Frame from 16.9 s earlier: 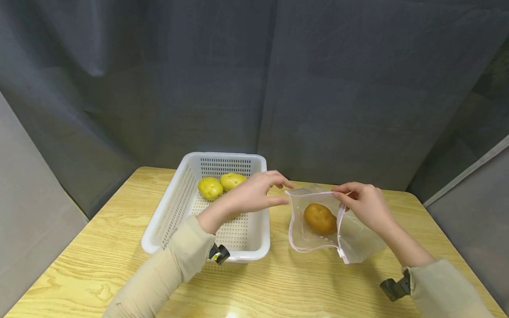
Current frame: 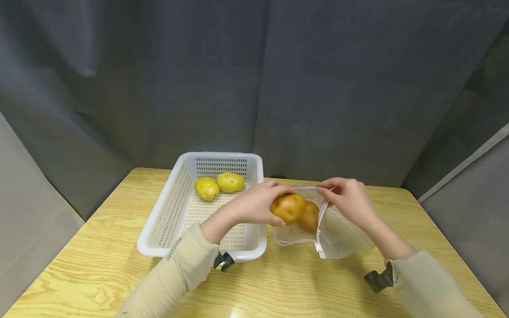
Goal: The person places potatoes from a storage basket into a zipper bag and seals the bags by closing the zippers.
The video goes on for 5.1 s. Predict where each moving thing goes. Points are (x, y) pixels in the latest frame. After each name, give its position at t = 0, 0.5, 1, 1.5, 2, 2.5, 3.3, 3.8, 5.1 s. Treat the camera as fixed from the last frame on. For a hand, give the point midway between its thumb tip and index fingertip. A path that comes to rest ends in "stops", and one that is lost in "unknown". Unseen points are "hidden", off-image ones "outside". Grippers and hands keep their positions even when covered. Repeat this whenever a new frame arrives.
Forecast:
round brown potato: (288, 208) (293, 209) (298, 212) (301, 213) (304, 217) (306, 222) (303, 225) (301, 229) (303, 231)
left hand: (297, 206) (302, 208) (307, 210) (308, 211) (309, 214) (312, 218) (314, 222) (309, 217) (294, 196)

